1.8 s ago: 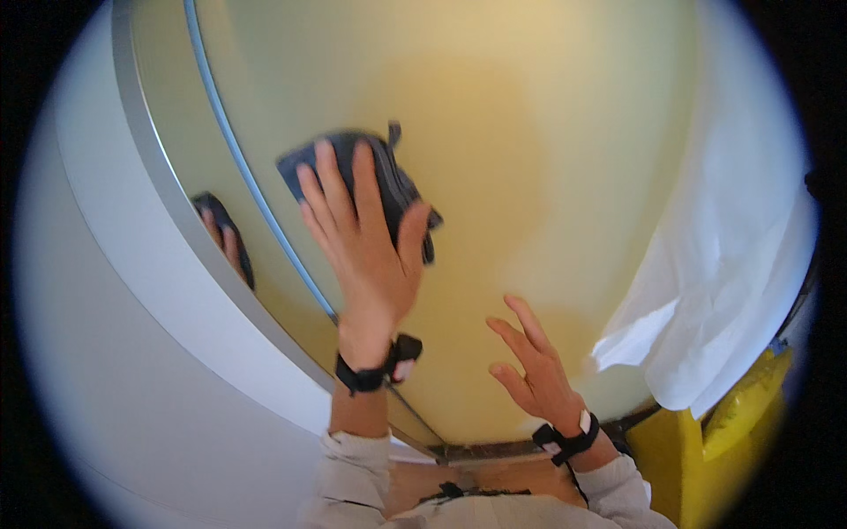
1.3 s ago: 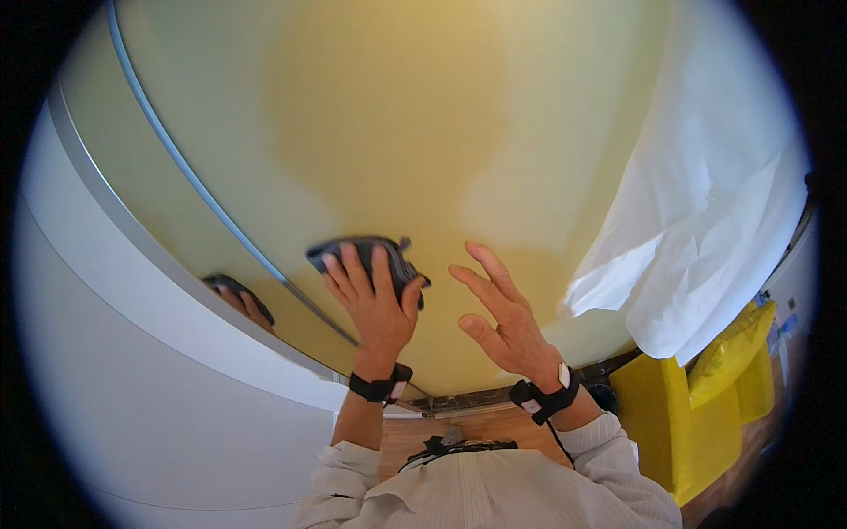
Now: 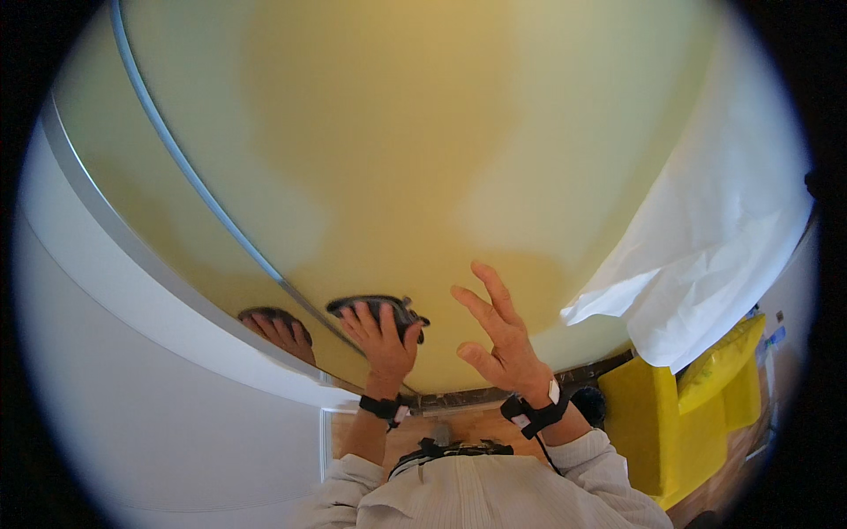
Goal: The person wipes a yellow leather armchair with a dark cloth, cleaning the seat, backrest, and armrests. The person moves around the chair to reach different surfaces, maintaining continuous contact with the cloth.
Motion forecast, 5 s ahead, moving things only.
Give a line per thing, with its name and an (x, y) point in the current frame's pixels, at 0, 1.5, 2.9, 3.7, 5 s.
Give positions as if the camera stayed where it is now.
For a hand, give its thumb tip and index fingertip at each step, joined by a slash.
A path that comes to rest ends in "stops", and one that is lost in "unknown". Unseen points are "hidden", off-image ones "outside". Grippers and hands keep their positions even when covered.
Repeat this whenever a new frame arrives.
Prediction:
dark gray cloth: (377, 316) (377, 274) (269, 163) (380, 284) (421, 286)
left hand: (419, 322)/(384, 298) (423, 288)/(392, 255) (337, 189)/(273, 128) (431, 298)/(400, 265) (464, 302)/(440, 270)
right hand: (453, 349)/(457, 290) (449, 341)/(451, 287) (437, 345)/(435, 276) (465, 346)/(462, 272) (504, 348)/(499, 271)

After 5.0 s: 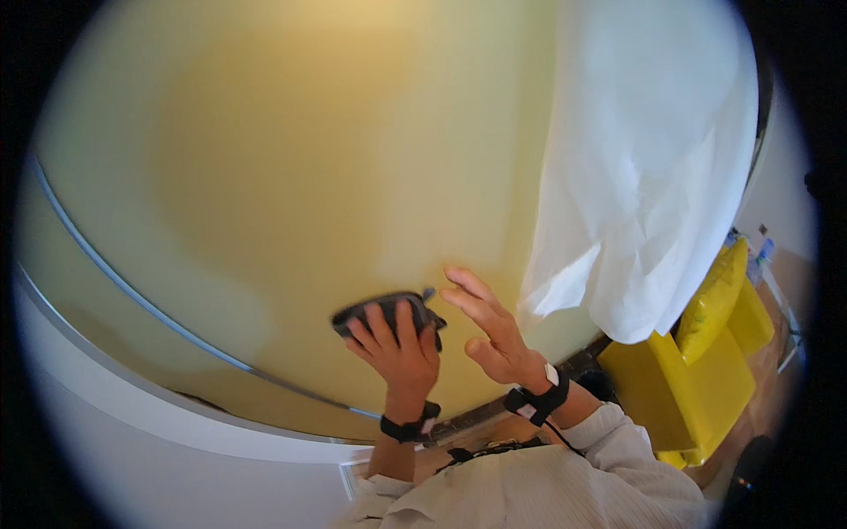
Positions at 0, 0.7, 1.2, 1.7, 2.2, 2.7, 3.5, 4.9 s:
dark gray cloth: (388, 319) (348, 276) (221, 196) (240, 242) (300, 249) (361, 301) (193, 93) (302, 272)
left hand: (429, 324)/(401, 301) (398, 281)/(348, 251) (299, 200)/(223, 146) (321, 241)/(251, 176) (372, 264)/(321, 217) (413, 303)/(369, 276) (284, 105)/(216, 54) (370, 286)/(315, 255)
right hand: (464, 350)/(444, 288) (479, 346)/(453, 286) (400, 348)/(375, 255) (397, 331)/(379, 227) (414, 321)/(399, 227) (424, 321)/(409, 234) (430, 302)/(416, 208) (460, 326)/(449, 220)

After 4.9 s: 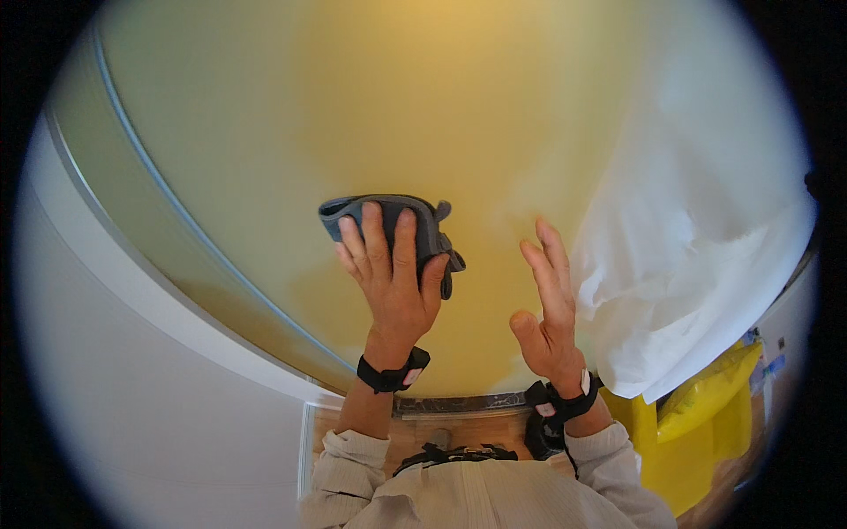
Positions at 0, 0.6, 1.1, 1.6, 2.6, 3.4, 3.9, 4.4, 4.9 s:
dark gray cloth: (392, 235) (366, 271) (326, 288) (394, 294) (488, 402) (525, 413) (548, 423) (569, 401) (564, 403)
left hand: (439, 264)/(407, 226) (411, 290)/(376, 259) (368, 303)/(325, 275) (413, 304)/(413, 288) (480, 407)/(490, 405) (519, 420)/(528, 421) (553, 422)/(560, 421) (569, 406)/(573, 401) (570, 407)/(576, 395)
right hand: (505, 314)/(521, 242) (452, 346)/(459, 288) (445, 360)/(447, 311) (438, 356)/(448, 307) (525, 443)/(547, 440) (525, 452)/(544, 457) (559, 453)/(572, 452) (561, 440)/(573, 437) (555, 441)/(568, 435)

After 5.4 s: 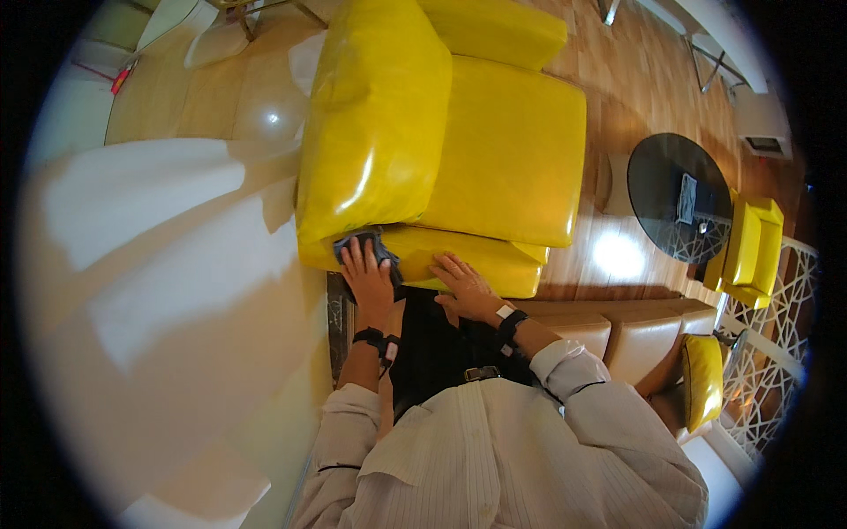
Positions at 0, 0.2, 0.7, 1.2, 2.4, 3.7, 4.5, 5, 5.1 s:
dark gray cloth: (368, 257) (413, 261) (476, 267) (516, 270) (499, 272) (511, 223) (582, 184) (537, 227) (533, 232)
yellow leather cushion: (379, 112) (379, 112) (379, 112) (379, 112) (379, 112) (385, 94) (496, 108) (496, 213) (496, 216)
left hand: (385, 258)/(367, 240) (431, 271)/(421, 248) (479, 292)/(492, 266) (507, 297)/(523, 268) (440, 279)/(446, 252) (350, 165)/(322, 155) (452, 218)/(428, 215) (394, 263)/(396, 250) (395, 271)/(394, 251)
right hand: (437, 299)/(431, 267) (470, 297)/(465, 265) (513, 296)/(512, 265) (521, 297)/(523, 269) (487, 293)/(477, 271) (505, 231)/(498, 207) (577, 192)/(582, 161) (525, 239)/(515, 215) (522, 245)/(511, 221)

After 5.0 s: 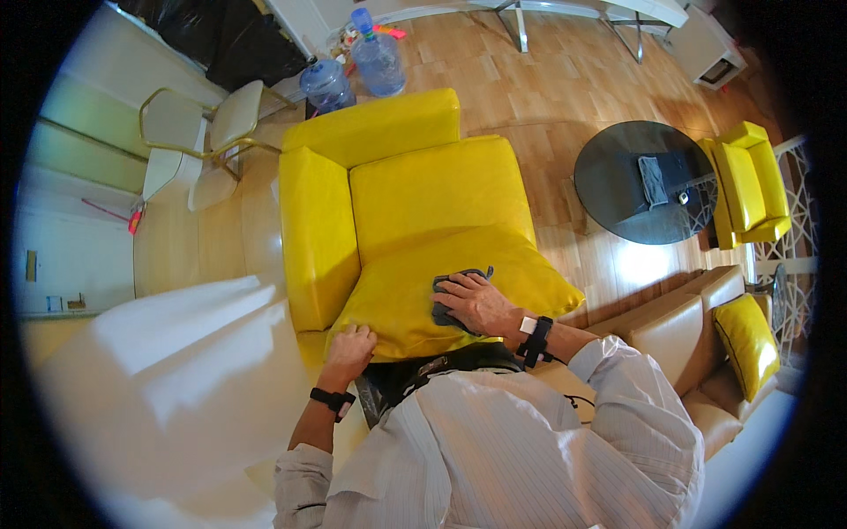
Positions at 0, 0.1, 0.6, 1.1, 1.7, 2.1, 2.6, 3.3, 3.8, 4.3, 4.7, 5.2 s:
dark gray cloth: (458, 298) (457, 302) (438, 325) (450, 326) (410, 336) (367, 353) (478, 314) (471, 305) (504, 286) (485, 290) (464, 309) (440, 307)
left hand: (369, 352)/(367, 343) (371, 358)/(365, 344) (374, 374)/(340, 344) (355, 354)/(355, 352) (339, 361)/(352, 355) (336, 362)/(348, 357) (387, 342)/(366, 317) (365, 302)/(354, 303) (380, 323)/(363, 303) (392, 327)/(373, 304) stops
right hand: (452, 310)/(435, 296) (452, 315)/(435, 300) (437, 349)/(415, 329) (448, 354)/(422, 332) (417, 363)/(386, 350) (378, 375)/(350, 362) (468, 340)/(453, 314) (455, 325)/(451, 296) (485, 289)/(494, 266) (463, 302)/(464, 277) (450, 330)/(437, 305) (431, 329)/(418, 304)

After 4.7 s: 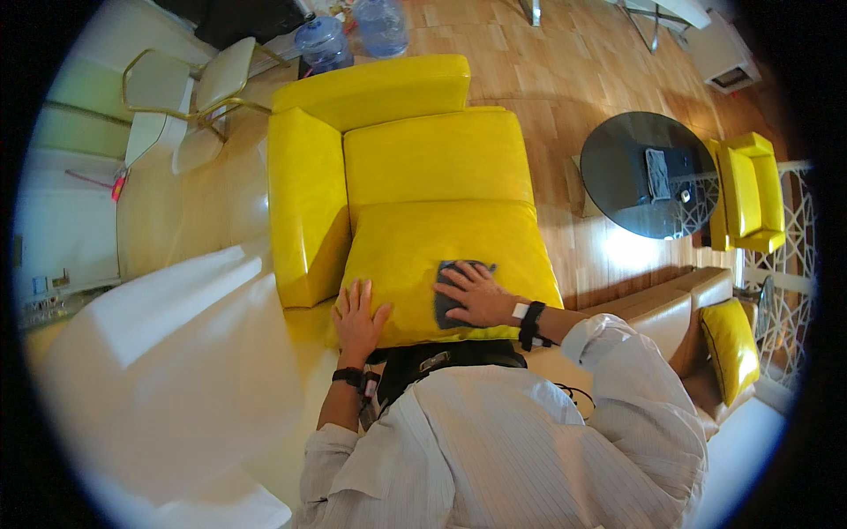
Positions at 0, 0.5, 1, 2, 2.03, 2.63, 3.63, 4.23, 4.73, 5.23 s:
dark gray cloth: (462, 291) (436, 288) (370, 290) (382, 268) (378, 267) (380, 245) (400, 239) (422, 228) stops
left hand: (387, 307)/(367, 283) (391, 306)/(371, 285) (348, 313)/(330, 302) (377, 303)/(360, 295) (378, 303)/(360, 296) (380, 298)/(362, 289) (392, 282)/(376, 269) (398, 278)/(382, 265) (411, 279)/(398, 267) (404, 260)/(402, 259)
right hand: (446, 313)/(434, 285) (427, 310)/(413, 283) (357, 308)/(354, 293) (366, 284)/(366, 268) (362, 284)/(362, 269) (363, 259)/(364, 243) (382, 249)/(386, 233) (410, 237)/(408, 229) (409, 233)/(409, 223) (411, 239)/(410, 225)

